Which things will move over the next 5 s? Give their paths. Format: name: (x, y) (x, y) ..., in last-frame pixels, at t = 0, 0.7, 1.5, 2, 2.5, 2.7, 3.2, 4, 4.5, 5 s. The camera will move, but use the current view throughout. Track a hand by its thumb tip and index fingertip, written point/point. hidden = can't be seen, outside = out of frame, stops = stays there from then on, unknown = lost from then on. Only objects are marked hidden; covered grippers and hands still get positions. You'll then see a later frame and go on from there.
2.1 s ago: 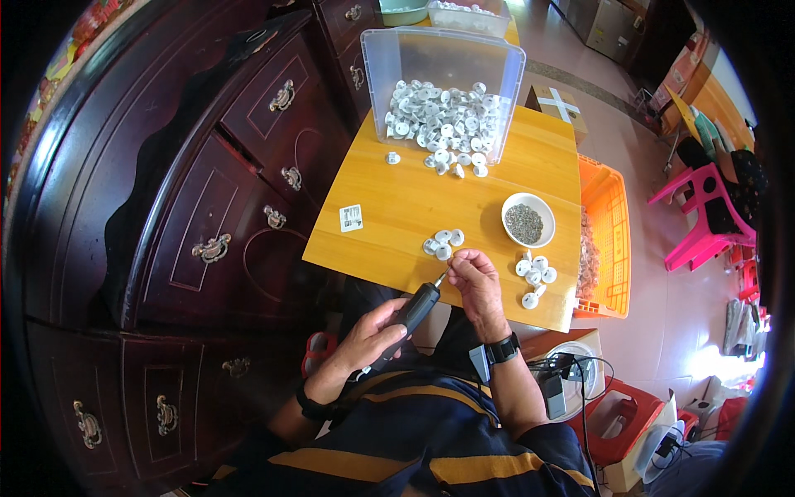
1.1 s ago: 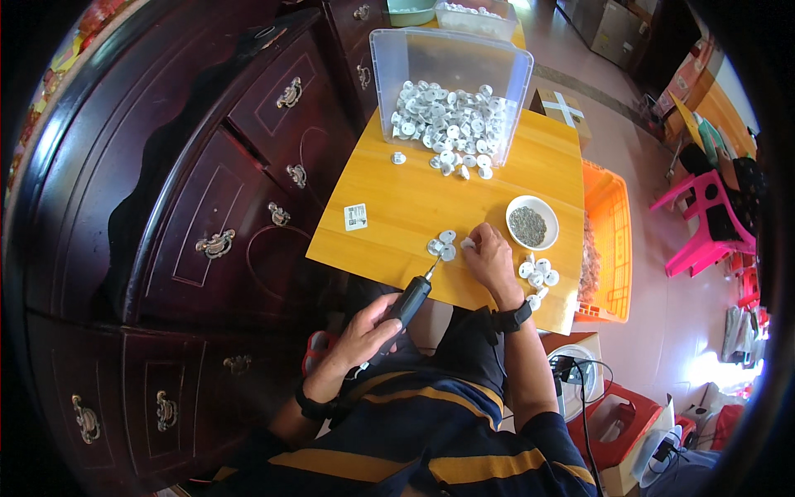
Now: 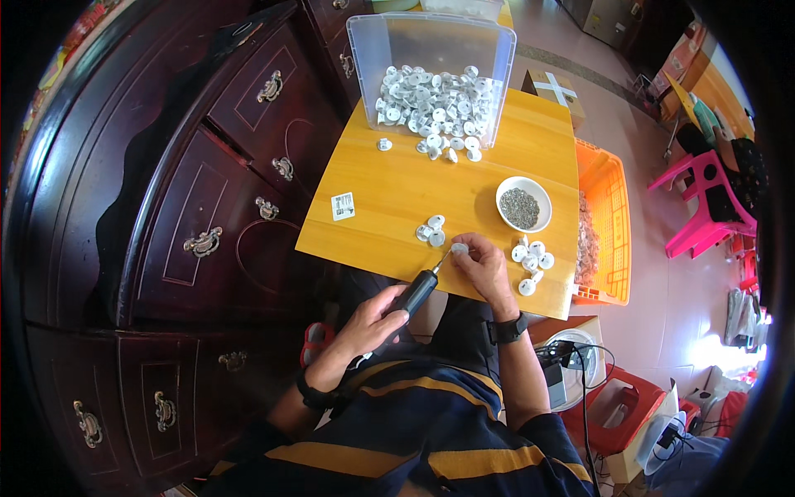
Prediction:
black electric screwdriver: (412, 297) (415, 295) (415, 296) (415, 294) (416, 292) (416, 293) (416, 290) (422, 292) (425, 284) (418, 289)
white round plastic part: (460, 250) (459, 251) (458, 253) (460, 255) (461, 256) (461, 255) (461, 255) (474, 248) (488, 254) (493, 253)
left hand: (406, 314)/(413, 292) (410, 313)/(415, 292) (406, 311)/(415, 291) (405, 310)/(415, 289) (406, 309)/(414, 289) (404, 309)/(411, 288) (404, 307)/(411, 285) (413, 309)/(423, 287) (419, 299)/(424, 275) (410, 305)/(416, 283)
right hand: (458, 253)/(457, 242) (456, 254)/(456, 247) (454, 257)/(454, 249) (454, 260)/(454, 251) (454, 258)/(454, 250) (454, 259)/(455, 251) (454, 258)/(455, 250) (468, 244)/(467, 244) (487, 254)/(485, 247) (514, 196)/(514, 194)

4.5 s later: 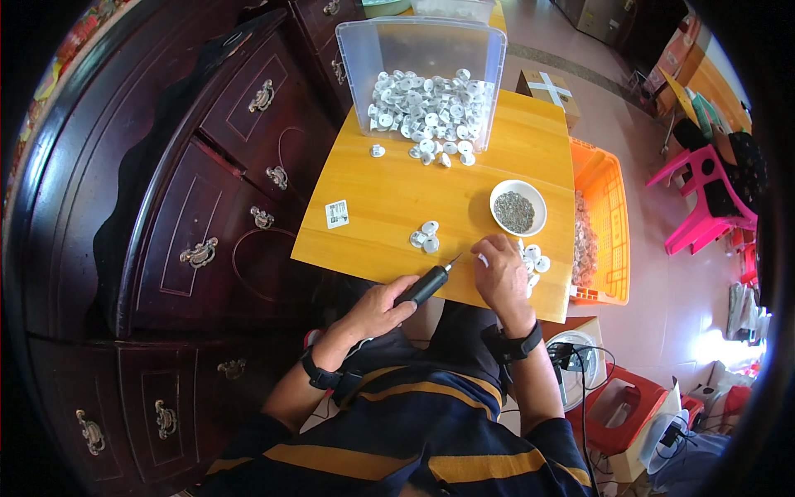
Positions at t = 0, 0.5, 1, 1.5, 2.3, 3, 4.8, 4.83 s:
black electric screwdriver: (420, 290) (413, 295) (413, 294) (414, 299) (413, 306) stops
left hand: (414, 305)/(419, 281) (405, 311)/(411, 289) (406, 311)/(413, 287) (408, 317)/(414, 292) (407, 323)/(415, 298) stops
right hand: (482, 259)/(479, 252) (508, 199)/(509, 197) (507, 200)/(508, 198) (510, 204)/(509, 204) (471, 245)/(468, 241) (463, 250)/(465, 250) (457, 248)/(459, 244) (458, 248)/(460, 245)

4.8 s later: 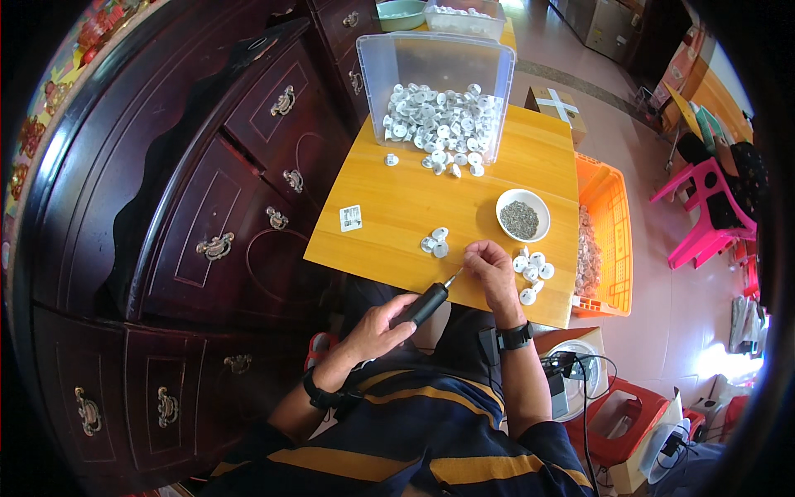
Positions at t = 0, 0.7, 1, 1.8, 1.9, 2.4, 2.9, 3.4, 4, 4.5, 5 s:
black electric screwdriver: (420, 308) (417, 303) (415, 302) (401, 298) (400, 297) (400, 297) (403, 298) (408, 299) (410, 299) stops
white round plastic part: (440, 234) (440, 234) (440, 234) (440, 234) (440, 233) (444, 237) (456, 240) (465, 249) stops
left hand: (413, 326)/(419, 299) (411, 323)/(415, 297) (408, 322)/(413, 297) (394, 317)/(398, 293) (394, 317)/(397, 293) (393, 315)/(396, 293) (398, 317)/(400, 293) (402, 318)/(405, 295) unknown
right hand: (466, 255)/(468, 252) (460, 256)/(461, 255) (461, 256)/(461, 254) (448, 237)/(454, 231) (444, 235)/(450, 229) (446, 239)/(446, 227) (455, 239)/(457, 233) (460, 249)/(463, 240) (461, 246)/(461, 238) (459, 249)/(458, 240) (456, 251)/(455, 243)

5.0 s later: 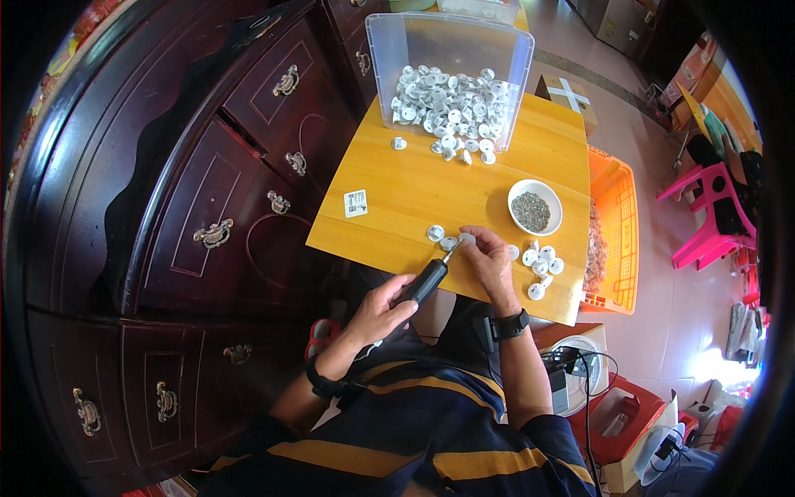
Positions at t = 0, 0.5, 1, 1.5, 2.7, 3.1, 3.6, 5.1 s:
left hand: (415, 305)/(418, 280) (415, 303)/(417, 278) (416, 302)/(419, 278) (414, 304)/(417, 280) (413, 303)/(419, 284) (414, 301)/(419, 281) (415, 301)/(421, 278) (410, 289)/(416, 268)

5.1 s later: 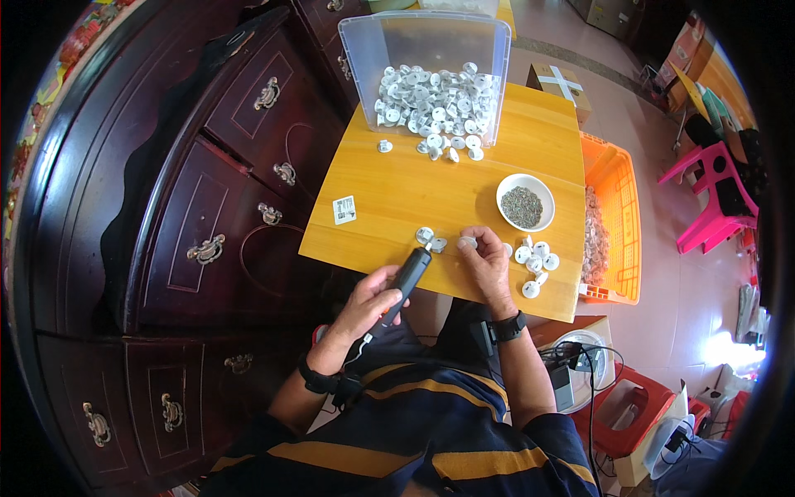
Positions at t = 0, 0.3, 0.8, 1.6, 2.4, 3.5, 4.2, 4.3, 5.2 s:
black electric screwdriver: (406, 280) (396, 262) (397, 259) (399, 247) (399, 246) (414, 286) (421, 302) (421, 302) (420, 308)
white round plastic part: (467, 244) (467, 251) (499, 257) (515, 260) stops
left hand: (401, 293)/(407, 272) (396, 274)/(399, 254) (395, 267)/(403, 258) (399, 252)/(406, 248) (399, 252)/(405, 249) (411, 308)/(414, 281) (417, 326)/(421, 298) (417, 326)/(421, 298) (414, 329)/(418, 305)
right hand: (460, 242)/(463, 233) (461, 250)/(462, 246) (494, 259)/(497, 255) (527, 200)/(528, 196) (514, 199)/(513, 196) (489, 241)/(491, 238) (472, 250)/(476, 248) (472, 250)/(475, 248) (467, 261)/(467, 253)

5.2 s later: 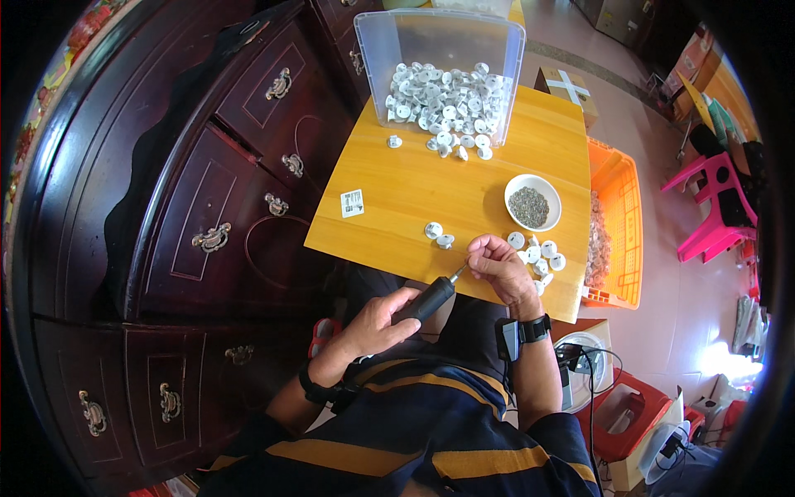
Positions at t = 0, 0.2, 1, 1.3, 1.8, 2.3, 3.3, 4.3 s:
black electric screwdriver: (425, 303) (422, 295) (396, 282) (401, 282) (410, 285) (414, 288) (423, 291) (423, 292)
white round plastic part: (445, 241) (445, 241) (448, 235) (458, 242) (474, 237) (483, 236) (472, 245) (469, 248)
left hand: (418, 324)/(423, 300) (415, 318)/(419, 293) (395, 301)/(397, 279) (399, 303)/(400, 281) (408, 307)/(409, 284) (412, 310)/(413, 287) (421, 310)/(420, 289) (415, 308)/(423, 290)
right hand: (473, 258)/(473, 250) (464, 257)/(463, 239) (443, 239)/(451, 228) (457, 243)/(453, 233) (476, 236)/(475, 225) (478, 235)/(483, 229) (465, 249)/(464, 236) (467, 254)/(465, 239)

